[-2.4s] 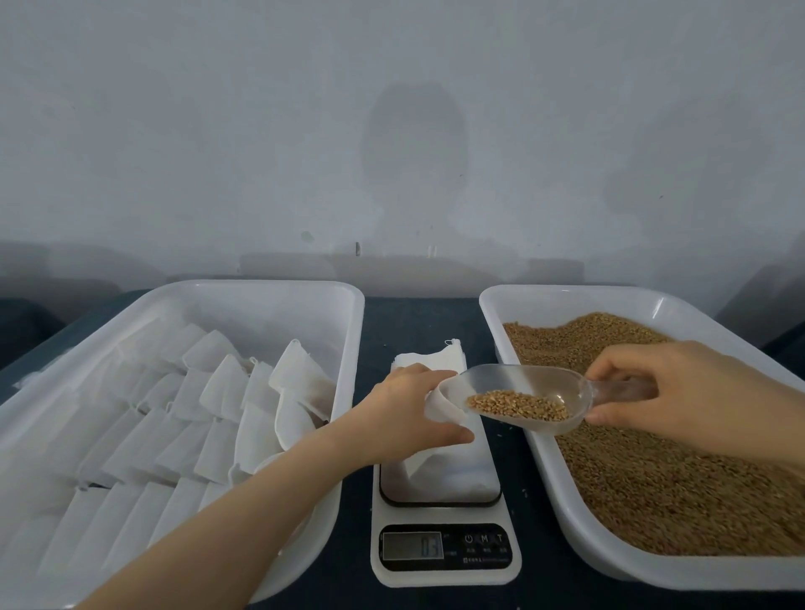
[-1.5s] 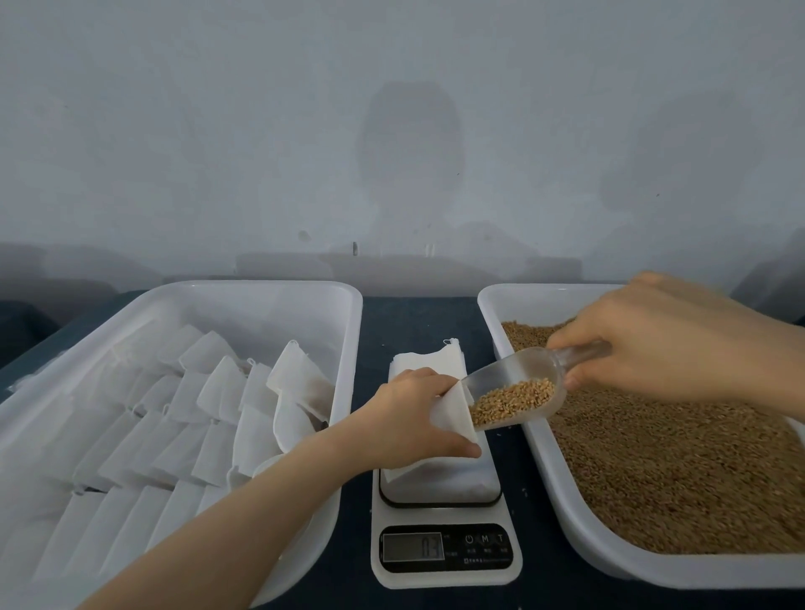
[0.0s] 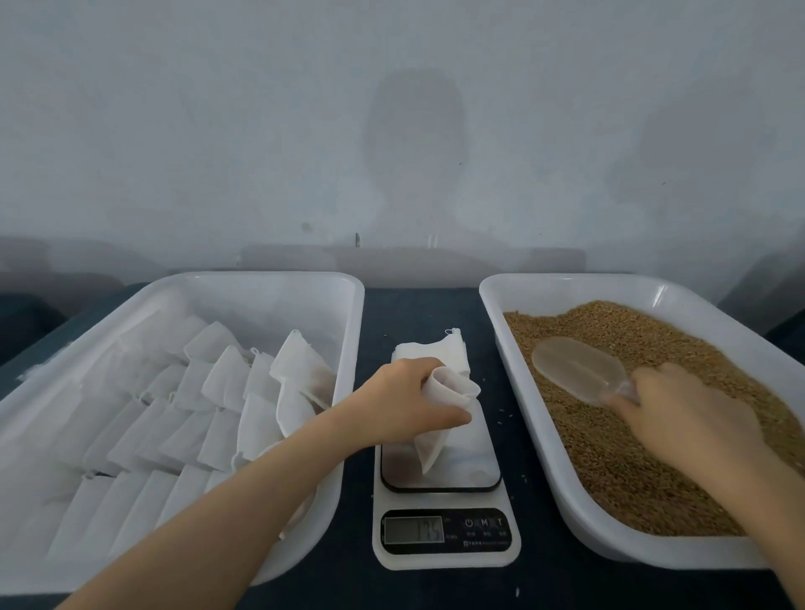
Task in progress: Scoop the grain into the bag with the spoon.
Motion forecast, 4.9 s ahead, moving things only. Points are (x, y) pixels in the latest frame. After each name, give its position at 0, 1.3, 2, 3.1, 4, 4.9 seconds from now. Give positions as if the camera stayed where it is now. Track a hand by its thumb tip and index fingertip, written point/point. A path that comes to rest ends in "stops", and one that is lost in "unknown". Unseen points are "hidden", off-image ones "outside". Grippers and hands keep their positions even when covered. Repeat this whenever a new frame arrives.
clear plastic scoop: (601, 380) (614, 394) (558, 357) (506, 336) (563, 324) hidden
left hand: (468, 411)/(454, 395) (474, 413)/(458, 384) (474, 408)/(461, 382) (477, 414)/(453, 364) stops
right hand: (601, 389)/(628, 398) (620, 419)/(641, 418) (578, 365)/(565, 341) (522, 318)/(504, 305) (574, 346)/(597, 357) (436, 402)/(443, 398)

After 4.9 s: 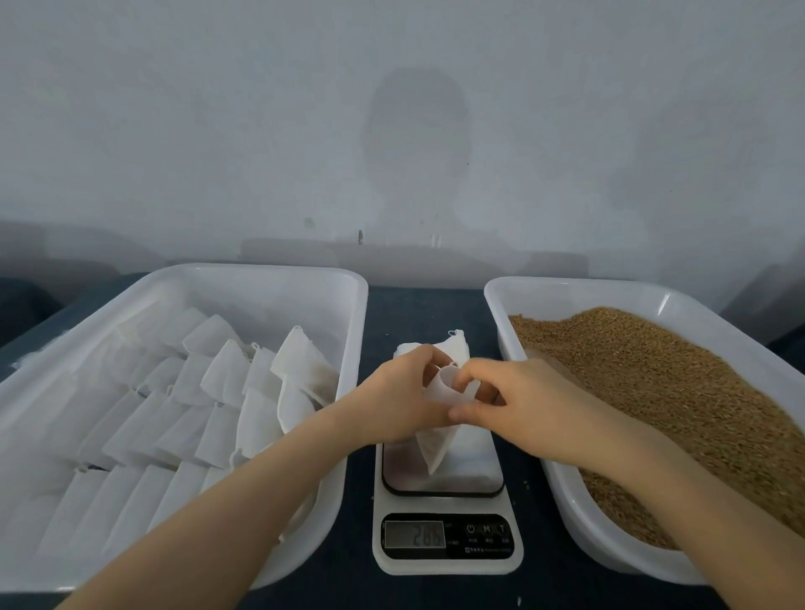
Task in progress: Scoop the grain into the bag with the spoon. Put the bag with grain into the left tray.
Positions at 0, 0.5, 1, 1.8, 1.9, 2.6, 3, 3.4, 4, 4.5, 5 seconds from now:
white drawstring bag: (439, 420) (455, 409) (450, 402) (449, 416) (449, 416) (449, 418) (449, 418) (449, 419) (473, 356) (570, 376) (575, 388)
left hand: (473, 411)/(456, 364) (456, 419)/(449, 366) (439, 394)/(411, 407) (444, 401)/(437, 399) (444, 401)/(438, 398) (442, 400)/(436, 398) (442, 400)/(436, 398) (442, 399)/(435, 399) (469, 376)/(469, 361) (563, 363)/(542, 387) (566, 371)/(544, 391)
right hand: (443, 404)/(449, 401) (466, 371)/(451, 358) (460, 392)/(462, 374) (465, 403)/(465, 401) (466, 402)/(466, 402) (466, 403)/(466, 404) (466, 403)/(465, 406) (467, 405)/(465, 405) (490, 359)/(484, 348) (565, 394)/(538, 392) (573, 398)/(563, 391)

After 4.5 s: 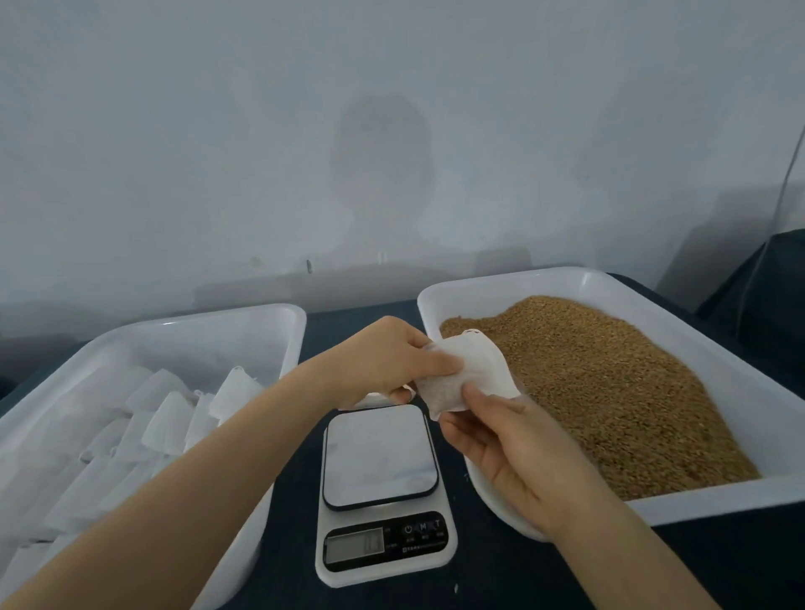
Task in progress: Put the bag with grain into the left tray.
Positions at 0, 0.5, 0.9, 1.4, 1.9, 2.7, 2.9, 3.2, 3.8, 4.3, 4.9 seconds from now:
white drawstring bag: (465, 372) (481, 380) (474, 380) (469, 374) (452, 368) (353, 417) (354, 417) (353, 417) (352, 417) (347, 428) (187, 351)
left hand: (460, 361)/(446, 386) (470, 366)/(455, 388) (468, 363)/(449, 387) (457, 372)/(453, 385) (428, 352)/(429, 352) (344, 396)/(338, 413) (347, 402)/(338, 407) (346, 405)/(337, 408) (348, 405)/(336, 409) (376, 411)/(359, 409) (190, 347)/(179, 341)
right hand: (460, 389)/(437, 392) (471, 391)/(459, 387) (468, 390)/(454, 383) (479, 386)/(463, 391) (473, 340)/(465, 366) (396, 384)/(392, 393) (398, 389)/(392, 390) (399, 387)/(392, 391) (396, 390)/(390, 391) (383, 395)/(379, 395) (394, 372)/(390, 365)

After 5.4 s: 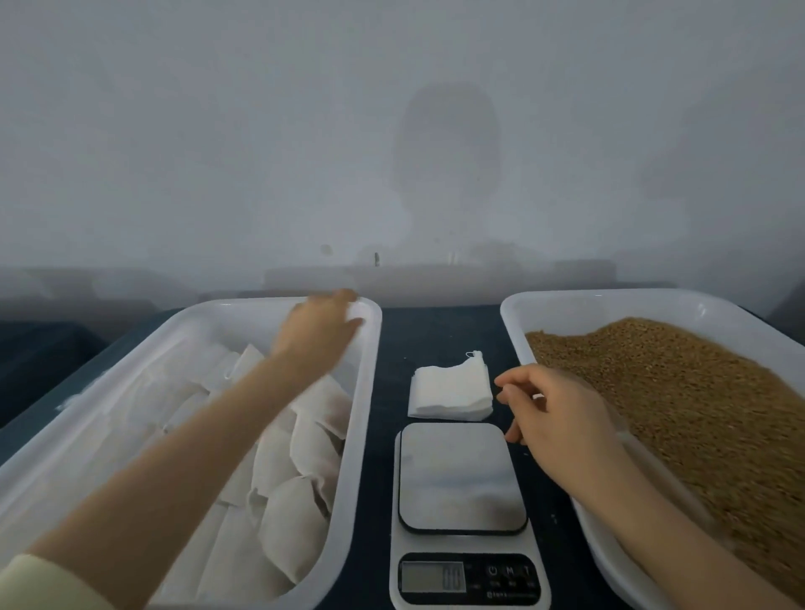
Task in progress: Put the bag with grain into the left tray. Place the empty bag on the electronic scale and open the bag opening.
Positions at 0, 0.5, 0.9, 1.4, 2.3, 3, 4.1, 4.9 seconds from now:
white drawstring bag: (450, 386) (473, 382) (449, 353) (461, 356) (482, 442) (442, 401) (460, 377) (476, 424)
left hand: (352, 317)/(350, 301) (446, 391)/(444, 391) (435, 349)/(422, 342) (447, 339)/(460, 331) (464, 425)/(468, 434) (477, 417)/(476, 428) (474, 400)/(471, 377) (515, 461)/(495, 361)
right hand: (506, 385)/(493, 382) (511, 387)/(494, 388) (509, 385)/(492, 389) (508, 352)/(501, 339) (476, 397)/(485, 380) (465, 394)/(453, 414) (479, 387)/(473, 388) (481, 405)/(480, 427)

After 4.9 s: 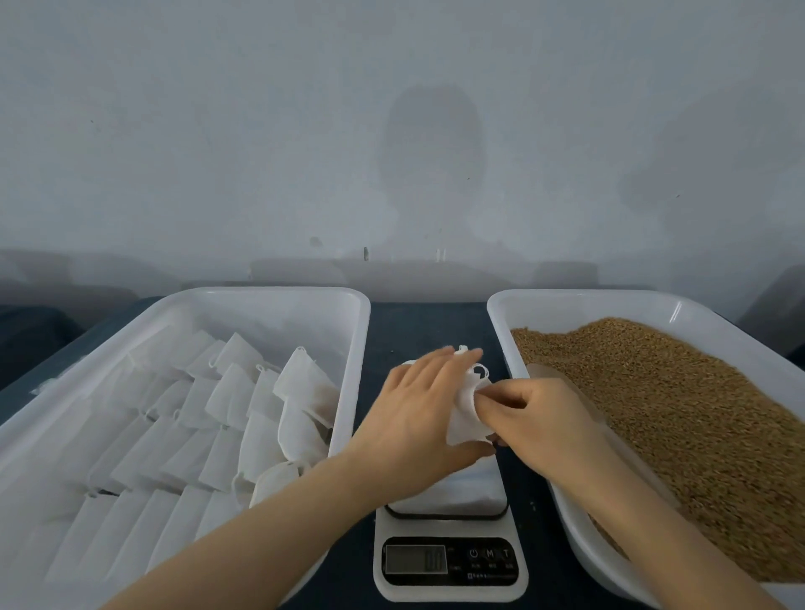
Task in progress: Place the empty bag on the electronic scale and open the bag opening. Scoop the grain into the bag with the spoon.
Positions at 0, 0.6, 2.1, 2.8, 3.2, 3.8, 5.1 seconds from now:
clear plastic scoop: (589, 413) (583, 418) (569, 375) (557, 411) (544, 413) (538, 392) (578, 331)
white drawstring bag: (463, 409) (457, 426) (453, 425) (442, 412) (444, 428) (447, 439) (442, 438)
left hand: (498, 447)/(482, 351) (485, 444)/(472, 381) (482, 439)/(466, 376) (457, 436)/(458, 375) (465, 451)/(464, 392) (467, 464)/(475, 407) (473, 431)/(459, 402)
right hand: (468, 392)/(466, 413) (589, 412)/(612, 428) (545, 391)/(567, 406) (609, 446)/(582, 404) (588, 425)/(556, 391) (562, 383)/(554, 372) (601, 328)/(623, 322)

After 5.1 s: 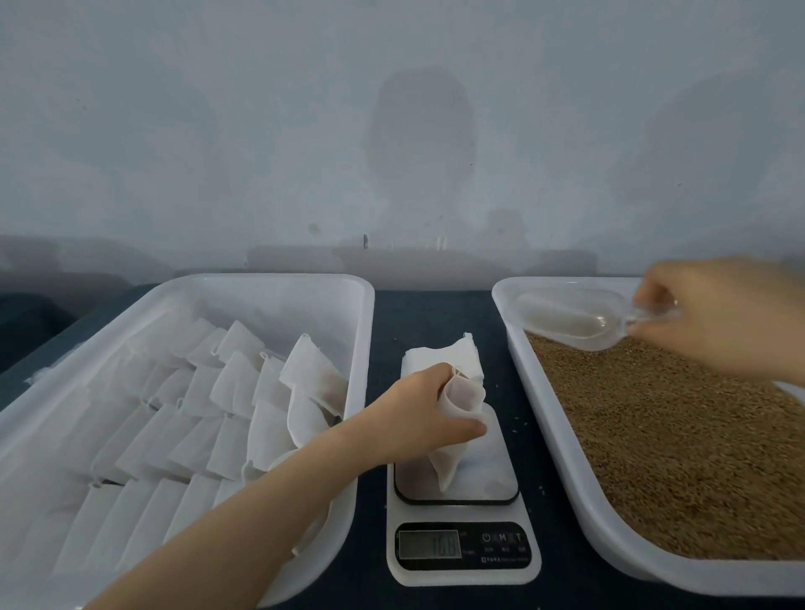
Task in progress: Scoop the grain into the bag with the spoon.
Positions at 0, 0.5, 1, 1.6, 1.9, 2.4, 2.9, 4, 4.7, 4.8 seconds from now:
clear plastic scoop: (594, 317) (600, 398) (615, 397) (636, 381) (616, 356) (553, 353) (538, 357) (574, 314) (638, 452) hidden
left hand: (486, 417)/(470, 388) (488, 421)/(470, 391) (488, 421)/(470, 389) (487, 421)/(470, 386) (488, 418)/(471, 385) (493, 415)/(476, 385) (496, 416)/(478, 387) (475, 404)/(465, 385) stops
right hand: (617, 313)/(639, 307) (610, 402)/(622, 401) (630, 416)/(645, 413) (665, 399)/(661, 386) (652, 366)/(635, 345) (586, 331)/(564, 317) (568, 329)/(543, 314) (621, 322)/(613, 301) (522, 380)/(513, 373) (469, 396)/(453, 393)

